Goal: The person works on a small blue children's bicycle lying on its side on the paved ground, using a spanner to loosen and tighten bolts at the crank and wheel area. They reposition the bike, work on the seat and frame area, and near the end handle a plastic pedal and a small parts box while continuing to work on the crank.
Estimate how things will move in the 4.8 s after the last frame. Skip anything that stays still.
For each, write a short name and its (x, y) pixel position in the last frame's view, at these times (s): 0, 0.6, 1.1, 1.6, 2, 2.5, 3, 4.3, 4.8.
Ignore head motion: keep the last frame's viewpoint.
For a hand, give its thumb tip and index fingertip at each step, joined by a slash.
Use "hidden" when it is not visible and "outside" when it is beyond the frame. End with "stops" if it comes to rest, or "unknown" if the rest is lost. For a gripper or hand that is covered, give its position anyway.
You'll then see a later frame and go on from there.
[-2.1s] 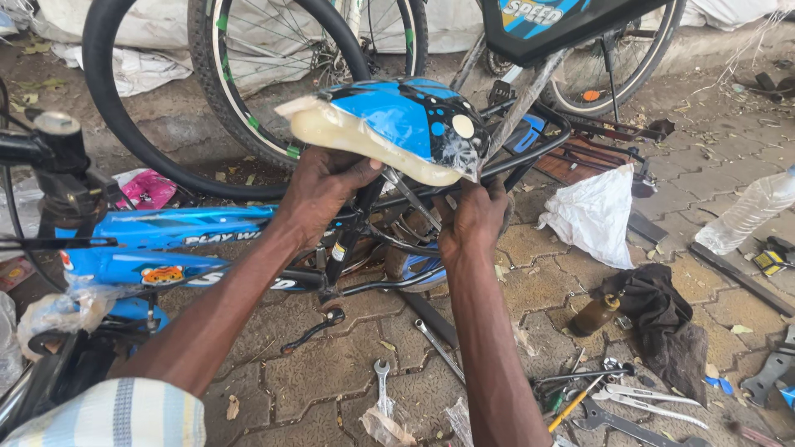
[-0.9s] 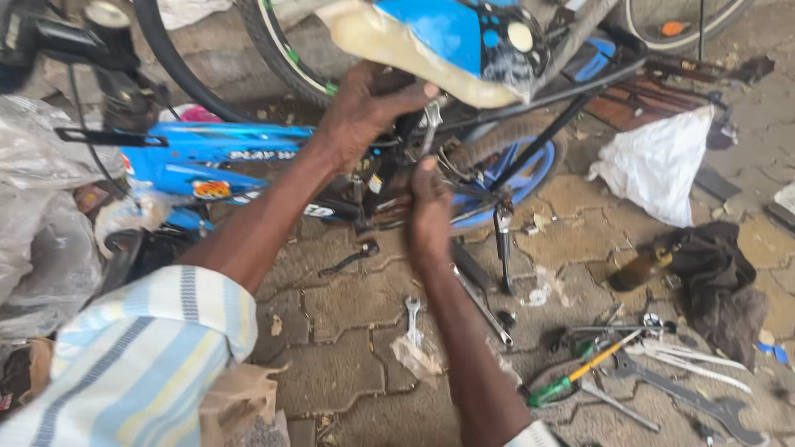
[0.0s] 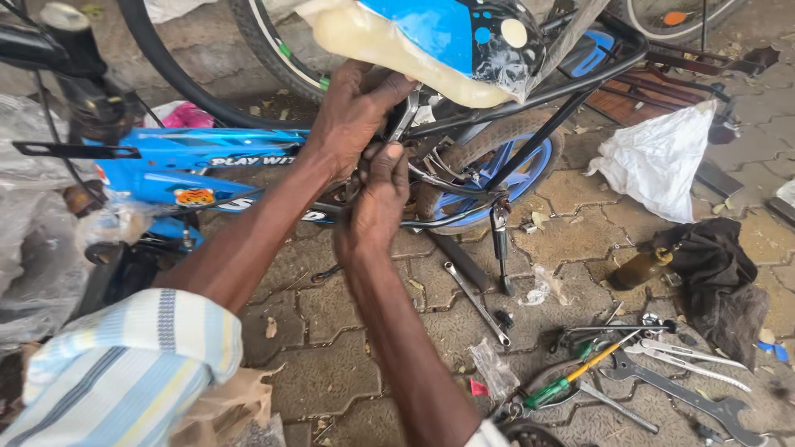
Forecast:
small blue children's bicycle: (342, 186) (368, 181) (370, 176) (367, 175) (365, 176) (368, 171) (322, 174) (368, 175) (338, 179)
offset ring spanner: (395, 139) (441, 125) (439, 125) (437, 126) (441, 125) (438, 124) (368, 144) (435, 130) (398, 139)
left hand: (414, 80)/(412, 59) (411, 76)/(408, 69) (202, 331)/(168, 292) outside outside outside/(99, 20) (37, 10)/(126, 40) outside/(124, 29) outside/(124, 40)
right hand: (396, 147)/(377, 153) (447, 127)/(448, 123) (445, 129)/(436, 138) (442, 131)/(433, 144) (443, 132)/(436, 130) (444, 130)/(435, 146) (388, 135)/(358, 154) (435, 130)/(418, 152) (411, 130)/(385, 142)

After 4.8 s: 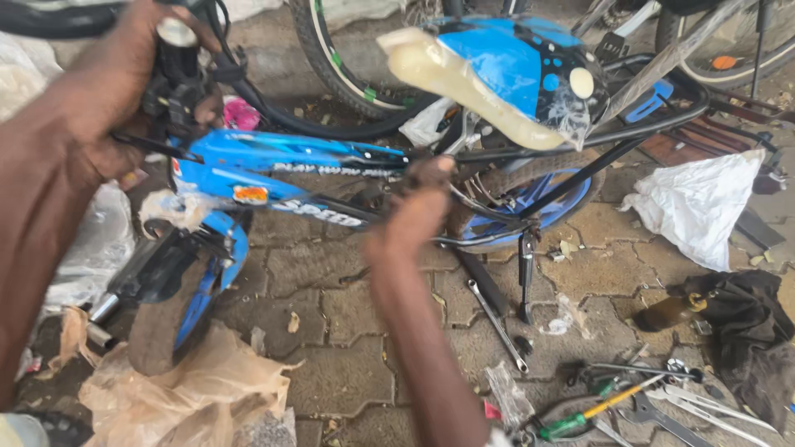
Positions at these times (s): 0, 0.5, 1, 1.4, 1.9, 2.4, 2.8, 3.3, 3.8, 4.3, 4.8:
small blue children's bicycle: (379, 192) (409, 191) (408, 192) (408, 193) (403, 192) (408, 192) (340, 189) (408, 192) stops
offset ring spanner: (442, 161) (482, 159) (498, 149) (481, 157) (453, 165) (484, 151) (424, 154) (486, 158) (503, 151) (514, 154) (463, 165)
left hand: (179, 4)/(211, 54) (185, 18)/(210, 57) (188, 32)/(205, 68) (183, 6)/(215, 56) (180, 6)/(214, 52) (187, 12)/(199, 58) (184, 11)/(213, 57) (189, 12)/(215, 58) (177, 21)/(203, 60) (186, 14)/(213, 56) (182, 15)/(210, 61)
right hand: (456, 154)/(429, 163) (487, 166)/(467, 187) (499, 153)/(491, 171) (478, 150)/(462, 173) (462, 164)/(430, 181) (482, 160)/(461, 187) (450, 146)/(415, 160) (482, 161)/(463, 178) (505, 150)/(503, 159) (517, 153)/(529, 153) (463, 168)/(438, 176)

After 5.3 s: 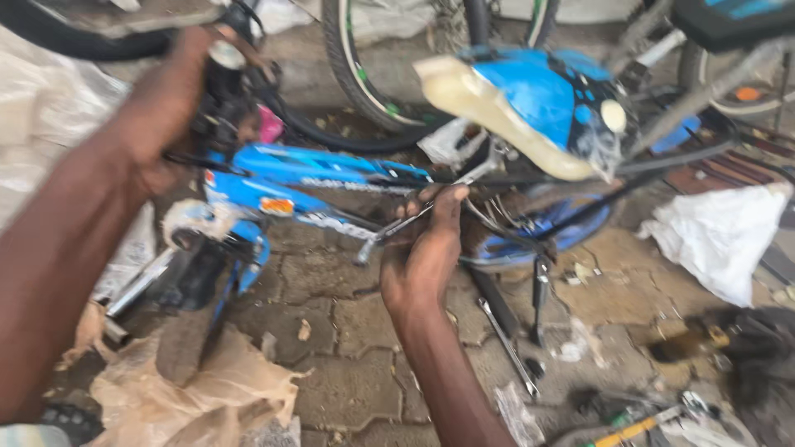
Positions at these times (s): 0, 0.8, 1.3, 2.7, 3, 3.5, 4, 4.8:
small blue children's bicycle: (397, 205) (430, 212) (431, 210) (430, 213) (428, 213) (429, 217) (430, 221) (395, 198)
offset ring spanner: (431, 207) (512, 181) (503, 199) (491, 198) (524, 179) (516, 178) (487, 182) (435, 191)
left hand: (223, 29)/(258, 71) (215, 33)/(252, 68) (215, 36)/(252, 71) (209, 33)/(229, 100) (198, 38)/(221, 104) unknown
right hand: (468, 194)/(440, 199) (521, 186)/(514, 194) (496, 193)/(496, 198) (488, 209)/(466, 216) (523, 190)/(517, 212) (505, 188)/(499, 207) (488, 197)/(457, 223) (466, 197)/(426, 205)

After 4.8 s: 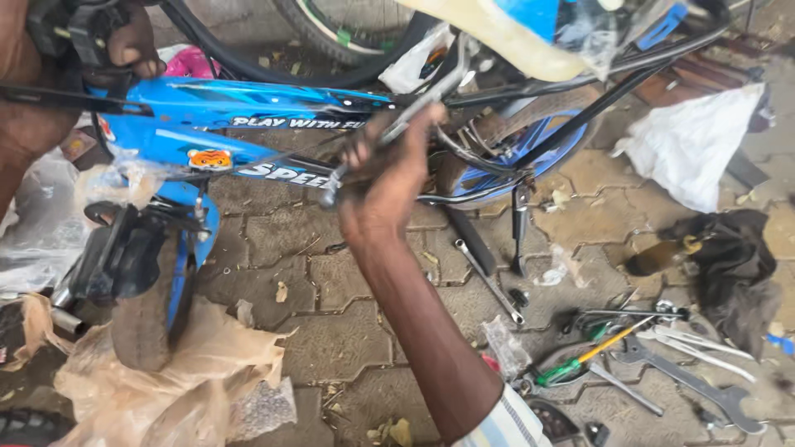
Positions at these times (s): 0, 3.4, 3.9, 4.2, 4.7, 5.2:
small blue children's bicycle: (354, 134) (469, 141) (459, 143) (460, 144) (440, 139) (442, 138)
offset ring spanner: (400, 124) (439, 386) stops
left hand: outside/(131, 23) (164, 7)/(175, 56) (153, 61)/(158, 105) (161, 62)/(165, 105) (379, 219)/(387, 234) (409, 203)/(398, 217)
right hand: (434, 124)/(391, 138) (594, 116)/(622, 49) (583, 53)/(593, 51) (614, 58)/(616, 62) (594, 68)/(602, 80) (596, 68)/(600, 77)

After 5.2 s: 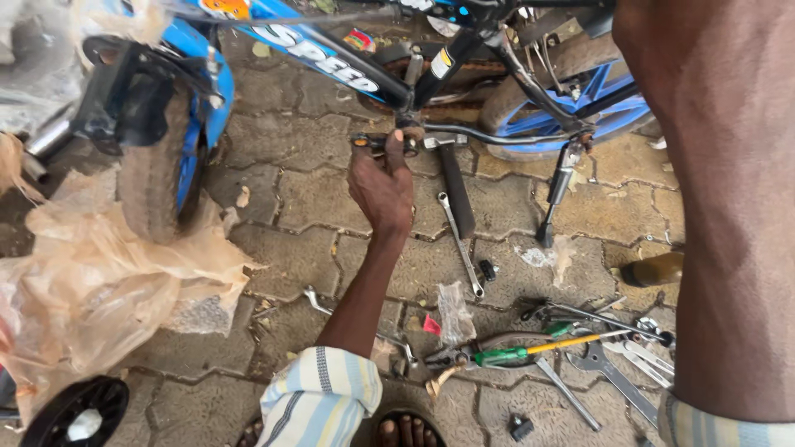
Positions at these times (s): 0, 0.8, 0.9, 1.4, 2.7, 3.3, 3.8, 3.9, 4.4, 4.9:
small blue children's bicycle: (443, 57) (439, 61) (438, 62) (441, 62) (443, 63) (443, 63) (443, 63) (443, 63) (430, 90) (412, 158)
small dark oil bottle: (652, 269) (658, 261) (659, 261) (661, 257) (385, 219) (390, 220) (633, 253) (693, 264) (679, 278) (688, 273)
left hand: (396, 134)/(384, 149) (379, 140)/(381, 141) (381, 142)/(378, 141) (357, 151)/(370, 142) (317, 115)/(368, 132) (318, 122)/(365, 135) (322, 143)/(361, 148) (347, 161)/(364, 152) (370, 170)/(368, 153) (362, 167)/(366, 153)
right hand: outside/(655, 0) (670, 77)/(773, 25) (652, 168)/(734, 148) (626, 251)/(656, 247) (395, 204)/(397, 219) (393, 208)/(396, 217) (573, 251)/(620, 233) (630, 247)/(681, 248) (620, 267)/(696, 264) outside

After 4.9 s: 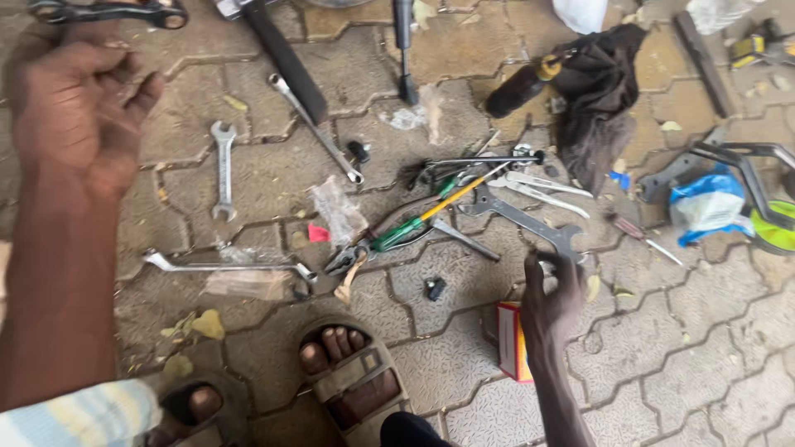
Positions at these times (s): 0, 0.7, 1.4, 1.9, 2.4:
small blue children's bicycle: (168, 12) outside outside outside outside
red and yellow Cyblex box: (515, 340) (412, 229) (285, 194) stops
left hand: (105, 52)/(100, 27) (83, 20)/outside (96, 5)/(129, 27) outside outside
right hand: (525, 262)/(538, 261) (404, 234)/(437, 170) outside outside outside

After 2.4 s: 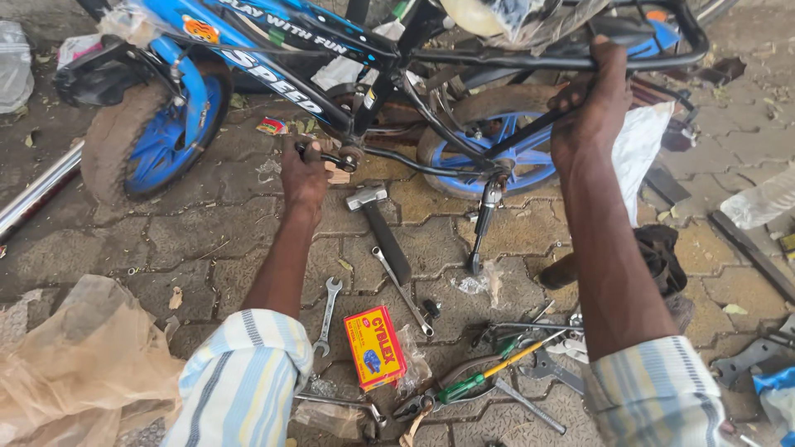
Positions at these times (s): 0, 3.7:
small blue children's bicycle: (373, 92) (360, 104)
left hand: (318, 135)/(311, 134) (230, 110)/(227, 54)
right hand: (605, 42)/(596, 74) (622, 63)/(561, 76)

